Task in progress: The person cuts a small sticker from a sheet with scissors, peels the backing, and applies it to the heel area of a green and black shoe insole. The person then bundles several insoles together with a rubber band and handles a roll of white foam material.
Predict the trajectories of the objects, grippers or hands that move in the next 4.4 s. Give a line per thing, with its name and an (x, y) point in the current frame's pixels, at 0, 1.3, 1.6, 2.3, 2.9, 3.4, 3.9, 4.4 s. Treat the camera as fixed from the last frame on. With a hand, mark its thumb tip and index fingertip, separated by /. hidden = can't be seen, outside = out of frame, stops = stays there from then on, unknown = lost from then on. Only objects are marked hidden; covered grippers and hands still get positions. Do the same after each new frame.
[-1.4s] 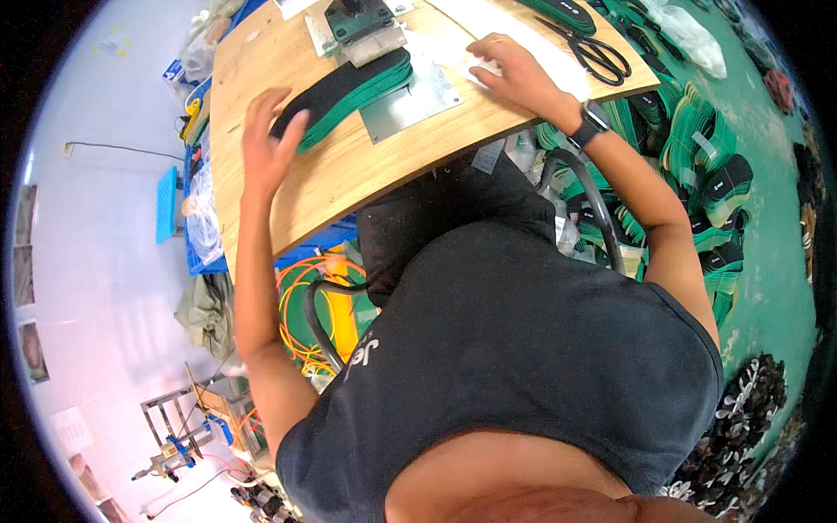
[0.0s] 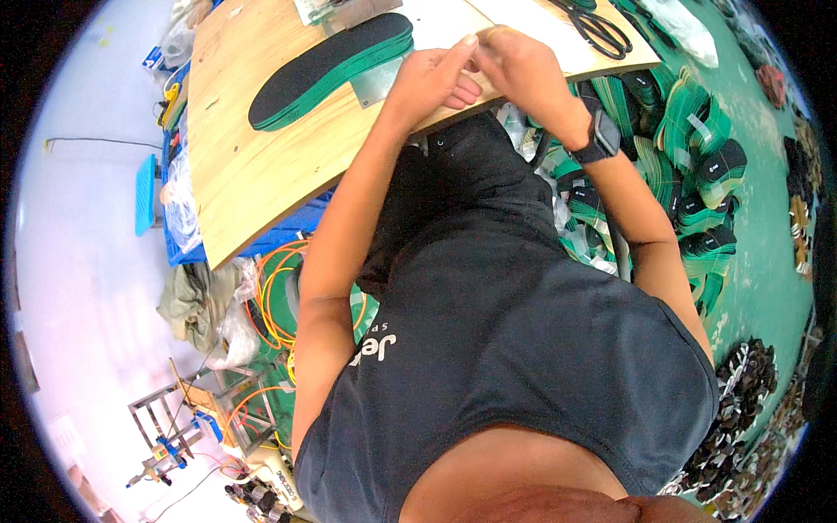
black scissors: (588, 24) (588, 24) (588, 24) (588, 24) (588, 24) (603, 39) (548, 83) (496, 110)
short clear logo sticker sheet: hidden (407, 37) (419, 33) (407, 32) (387, 73) (403, 62) (418, 65) (402, 61)
left hand: (470, 43)/(475, 73) (362, 71)/(343, 41) (364, 71)/(342, 39) (360, 78)/(338, 43) (372, 76)/(380, 80) (392, 65)/(400, 65) (413, 49)/(419, 55) (406, 52)/(408, 54)
right hand: (473, 52)/(487, 48) (417, 31)/(415, 48) (428, 26)/(423, 41) (414, 28)/(414, 48) (438, 64)/(443, 65) (623, 56)/(624, 46) (545, 112)/(532, 100) (507, 165)/(487, 124)

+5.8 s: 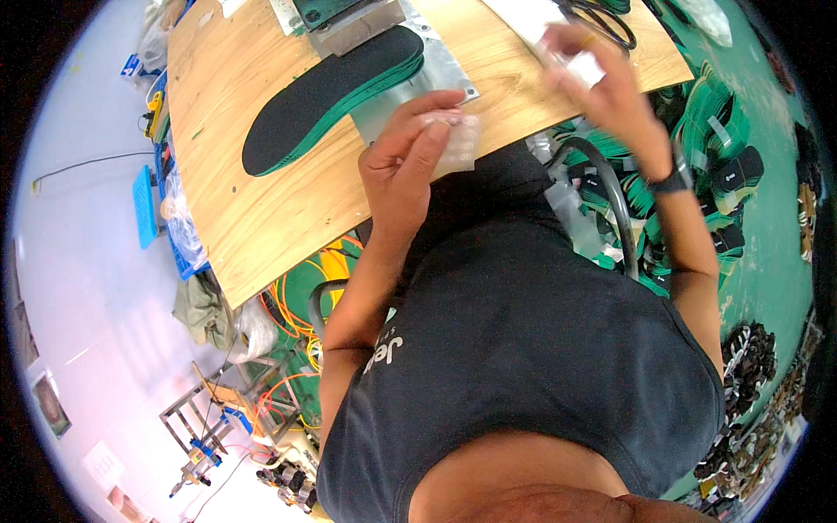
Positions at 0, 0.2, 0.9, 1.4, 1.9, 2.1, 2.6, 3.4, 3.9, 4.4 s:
short clear logo sticker sheet: (454, 139) (442, 125) (413, 64) (400, 58) (400, 53) (397, 55) (398, 53) (395, 54) (402, 54) (402, 52)
left hand: (450, 126)/(465, 118) (421, 116)/(443, 106) (363, 98)/(336, 53) (365, 96)/(336, 49) (368, 97)/(337, 50) (367, 97)/(333, 54) (366, 94)/(335, 52) (361, 90)/(330, 48) (363, 92)/(332, 42) (357, 91)/(323, 48)
right hand: (543, 69)/(546, 43) (457, 141)/(454, 135) (425, 56)/(434, 81) (411, 56)/(417, 84) (416, 55)/(427, 76) (413, 57)/(424, 79) (414, 56)/(426, 76) (410, 52)/(419, 73) (417, 52)/(425, 72) (418, 50)/(422, 71)

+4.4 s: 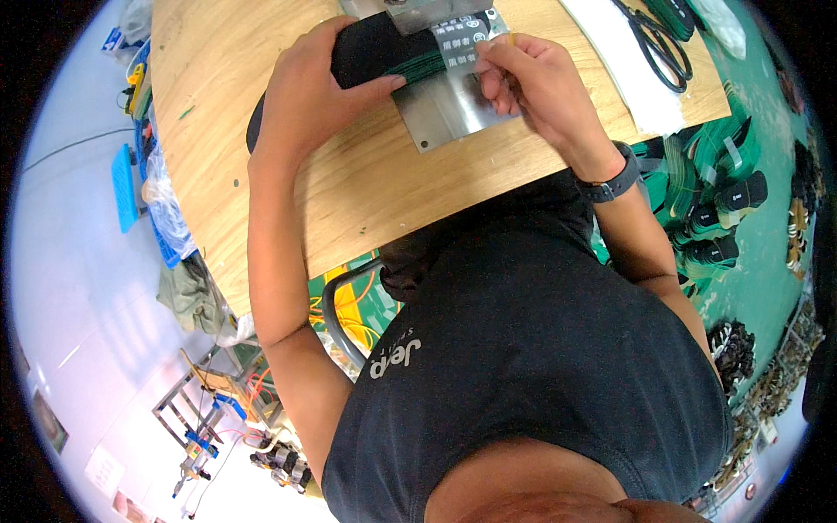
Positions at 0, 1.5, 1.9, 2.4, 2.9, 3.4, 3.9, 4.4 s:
short clear logo sticker sheet: (462, 42) (463, 27) (554, 16) (459, 33) (453, 34) (453, 45) (456, 35) (546, 13)
left hand: (396, 80)/(354, 21) (398, 72)/(354, 24) (343, 59)/(338, 19) (293, 23)/(314, 28) (310, 26)/(320, 44) (356, 36)/(343, 39) (400, 73)/(355, 16) (321, 54)/(311, 23)
right hand: (483, 44)/(482, 68) (500, 23)/(487, 52) (572, 30)/(554, 43) (479, 35)/(474, 63) (476, 36)/(473, 62) (474, 38)/(472, 63) (480, 36)/(472, 62) (562, 31)/(543, 44)

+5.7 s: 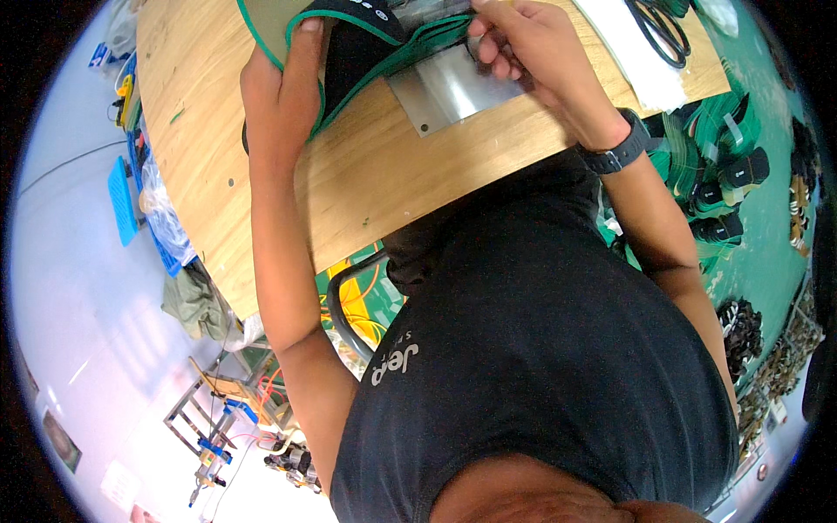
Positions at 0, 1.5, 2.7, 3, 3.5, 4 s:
stack of black and green insoles: (348, 60) (351, 63) (338, 76) stops
short clear logo sticker sheet: hidden (552, 11) (432, 16) stops
left hand: (310, 22)/(313, 24) (296, 38)/(292, 20) (245, 36)/(242, 31) (244, 32)/(243, 28) (252, 29)/(251, 25) (239, 32)/(244, 31)
right hand: (485, 4)/(484, 31) (584, 23)/(584, 12) (486, 37)/(451, 18) (506, 49)/(477, 30) (480, 45)/(443, 18) (549, 80)/(520, 48)

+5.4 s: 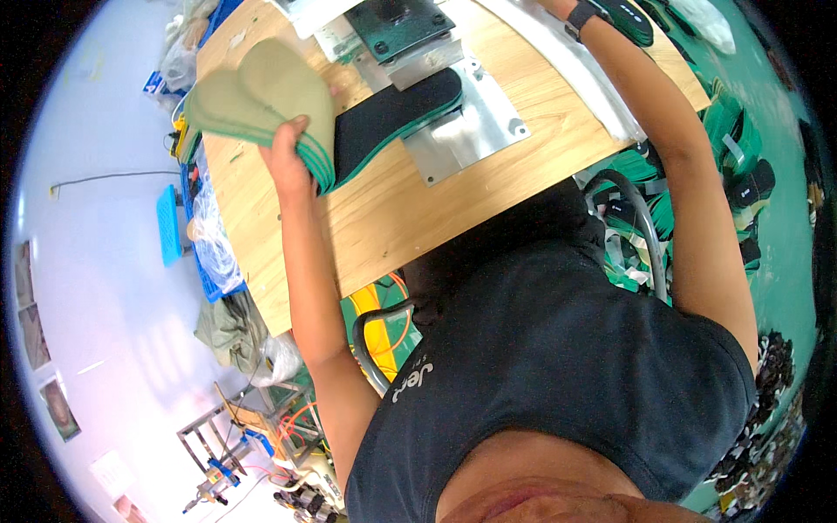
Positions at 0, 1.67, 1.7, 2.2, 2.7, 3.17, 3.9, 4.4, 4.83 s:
black scissors: (613, 52) (613, 52) (613, 52) (608, 49) (570, 184) (548, 186) (550, 194) (553, 198) (626, 110)
long clear logo sticker strip: hidden (477, 195) (456, 206) (449, 176) (438, 180) (457, 199) (472, 201) stops
left hand: (302, 118)/(289, 86) (327, 129)/(349, 69) (291, 154)/(320, 91) (421, 128)/(435, 121) (420, 136)/(432, 133) (449, 166)/(454, 160) (471, 170)/(478, 173) (474, 174)/(477, 178) (473, 157)/(476, 152)
right hand: outside (596, 250)/(602, 242) (603, 235)/(609, 227) (625, 55)/(623, 38) (595, 235)/(566, 185) (582, 253)/(552, 199) (574, 247)/(553, 206) (567, 254)/(561, 203) (619, 132)/(627, 111)

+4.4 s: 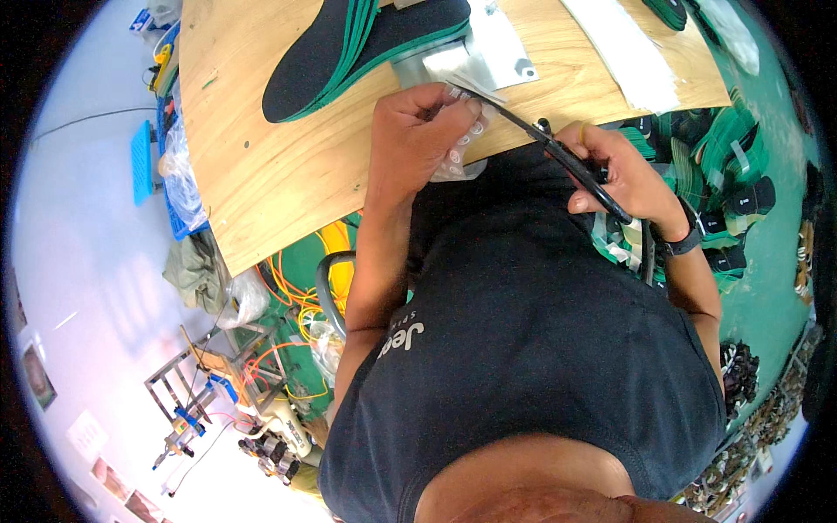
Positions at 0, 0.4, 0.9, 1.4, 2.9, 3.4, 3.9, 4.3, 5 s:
stack of black and green insoles: (345, 47) (345, 47) (345, 47) (345, 47) (345, 47) (345, 47) (345, 47) (345, 47) (361, 30)
black scissors: (556, 149) (649, 79) (660, 39) stops
long clear logo sticker strip: (463, 144) (467, 143) (521, 129) (514, 118) (443, 152) (409, 179) (435, 141) (433, 127) (446, 91)
left hand: (471, 105)/(474, 111) (473, 89)/(476, 85) (519, 102)/(525, 99) (508, 103)/(513, 101) (391, 125)/(421, 120) (348, 143)/(391, 156) (372, 115)/(398, 109) (390, 106)/(407, 95) (381, 49)/outside
right hand: (564, 211)/(563, 157) (638, 99)/(649, 82) (708, 29)/(697, 1) (675, 17)/outside (761, 62)/(748, 47) unknown

